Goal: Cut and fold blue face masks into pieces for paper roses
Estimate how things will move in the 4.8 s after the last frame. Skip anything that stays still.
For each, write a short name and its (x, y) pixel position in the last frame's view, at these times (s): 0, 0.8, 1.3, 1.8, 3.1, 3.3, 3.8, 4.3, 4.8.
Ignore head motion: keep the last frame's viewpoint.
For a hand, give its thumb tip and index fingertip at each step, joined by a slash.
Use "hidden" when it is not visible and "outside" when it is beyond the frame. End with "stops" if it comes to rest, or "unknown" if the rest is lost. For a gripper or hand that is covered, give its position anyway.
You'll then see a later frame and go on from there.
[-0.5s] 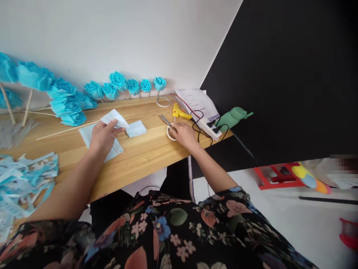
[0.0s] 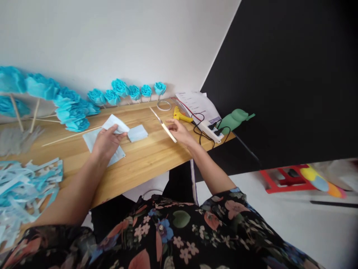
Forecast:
white-handled scissors: (164, 126) (146, 128) (143, 132) stops
folded blue mask piece: (116, 124) (109, 120) (107, 118) (116, 119) (115, 117) (113, 119) (120, 122) stops
left hand: (118, 124)/(115, 125) (110, 119)/(109, 114) (108, 117)/(106, 113) (121, 118)/(119, 118) (117, 116)/(117, 118) (115, 115)/(117, 119) (125, 120)/(127, 122) (127, 122)/(129, 123) (126, 122)/(128, 125)
right hand: (163, 132)/(164, 122) (143, 122)/(140, 131) (140, 128)/(138, 136) (137, 124)/(134, 134) (138, 118)/(131, 131) (140, 121)/(130, 133) (140, 124)/(127, 128) (137, 126)/(128, 121) (138, 127)/(128, 122)

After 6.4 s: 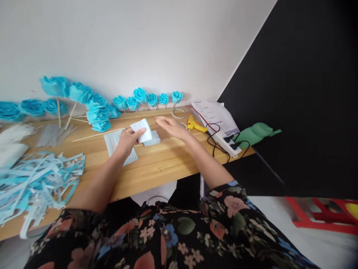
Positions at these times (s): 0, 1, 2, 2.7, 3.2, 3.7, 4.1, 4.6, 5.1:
folded blue mask piece: (142, 130) (150, 134) (150, 135) (154, 133) (154, 132) (153, 128) (147, 131) (149, 133) (151, 134)
left hand: (148, 130)/(144, 133) (149, 130)/(145, 137) (151, 133)/(148, 136) (154, 135)/(151, 138) (153, 134)/(151, 140) (148, 129)/(147, 135) (139, 123)/(149, 135) (148, 129)/(147, 135) (152, 133)/(148, 138)
right hand: (159, 121)/(154, 122) (166, 115)/(164, 119) (155, 127)/(148, 124) (154, 125)/(158, 131) (154, 124)/(159, 131) (153, 128)/(155, 127) (152, 133)/(148, 133) (157, 123)/(154, 117) (154, 127)/(153, 128)

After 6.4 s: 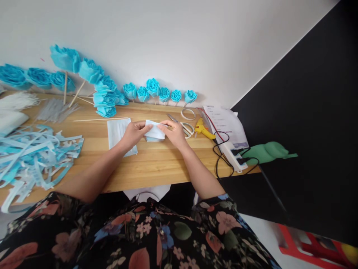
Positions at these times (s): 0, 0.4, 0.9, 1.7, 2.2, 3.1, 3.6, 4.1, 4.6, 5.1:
folded blue mask piece: (155, 130) (164, 120) (158, 131) (157, 134) hidden hidden hidden hidden hidden hidden
stack of cut blue mask squares: (154, 140) (154, 140) (154, 140) (149, 132) (149, 134) (153, 127) (159, 128) (158, 128) (156, 129) (156, 125)
left hand: (156, 126)/(154, 130) (152, 123)/(150, 129) (158, 150)/(160, 150) (158, 147)/(158, 144) (159, 151)/(157, 149) (151, 127)/(151, 125) (153, 132)/(152, 124) (154, 132)/(151, 129) (153, 131)/(149, 131) (156, 126)/(152, 127)
right hand: (157, 125)/(157, 127) (171, 117)/(169, 119) (160, 125)/(160, 127) (155, 130)/(154, 132) (156, 131)/(151, 127) (157, 130)/(158, 127) (155, 134)/(154, 129) (155, 133)/(158, 133) (155, 132)/(157, 133) (158, 126)/(158, 128)

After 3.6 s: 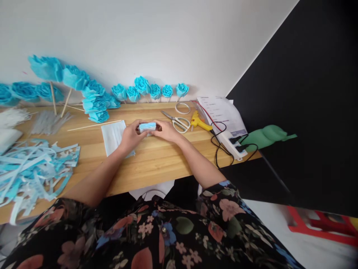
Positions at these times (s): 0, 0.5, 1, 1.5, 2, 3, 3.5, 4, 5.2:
left hand: (148, 131)/(147, 124) (149, 132)/(146, 128) (148, 130)/(144, 131) (149, 125)/(146, 126) (147, 124)/(144, 125) (150, 129)/(148, 126) (147, 126)/(144, 126) (145, 129)/(142, 128) (148, 126)/(146, 126)
right hand: (150, 133)/(149, 128) (151, 132)/(153, 132) (150, 131)/(152, 132) (152, 125)/(152, 127) (151, 125)/(152, 127) (153, 124)/(153, 123) (149, 131)/(151, 127) (152, 128)/(154, 127) (151, 127)/(152, 128)

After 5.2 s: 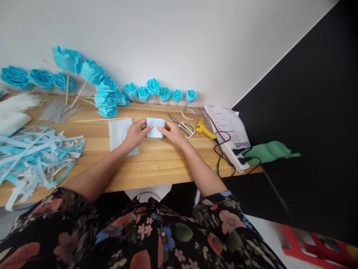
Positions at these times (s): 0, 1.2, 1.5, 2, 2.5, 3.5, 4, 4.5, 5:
left hand: (155, 127)/(153, 126) (149, 125)/(153, 124) (158, 128)/(155, 126) (155, 128)/(151, 128) (154, 126)/(151, 127) (151, 122)/(154, 121) (155, 128)/(152, 124) (151, 131)/(151, 129) (149, 120)/(153, 124)
right hand: (158, 128)/(158, 129) (157, 128)/(157, 129) (157, 128)/(157, 129) (158, 129)/(157, 128) (157, 128)/(157, 126) (163, 122)/(161, 121) (158, 127)/(157, 121) (157, 134)/(155, 129) (161, 126)/(159, 122)

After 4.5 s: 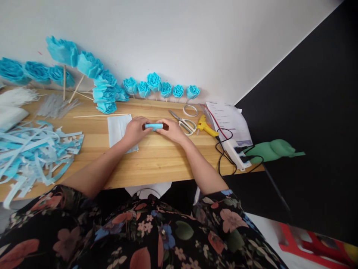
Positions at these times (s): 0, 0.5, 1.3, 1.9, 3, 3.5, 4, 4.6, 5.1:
stack of cut blue mask squares: (154, 126) (161, 123) (160, 123) (161, 123) (159, 125) (160, 124) (158, 127) (161, 119) (160, 124)
left hand: (152, 128)/(152, 126) (149, 116)/(153, 120) (158, 126)/(158, 123) (149, 115)/(151, 120) (156, 124)/(151, 126) (155, 124)/(151, 125) (144, 115)/(145, 113) (143, 114)/(145, 114) (146, 114)/(149, 116)
right hand: (157, 131)/(155, 126) (161, 122)/(159, 119) (159, 124)/(157, 119) (160, 124)/(157, 120) (159, 124)/(158, 123) (159, 124)/(157, 120) (160, 127)/(159, 124) (163, 119)/(162, 117) (162, 121)/(159, 116)

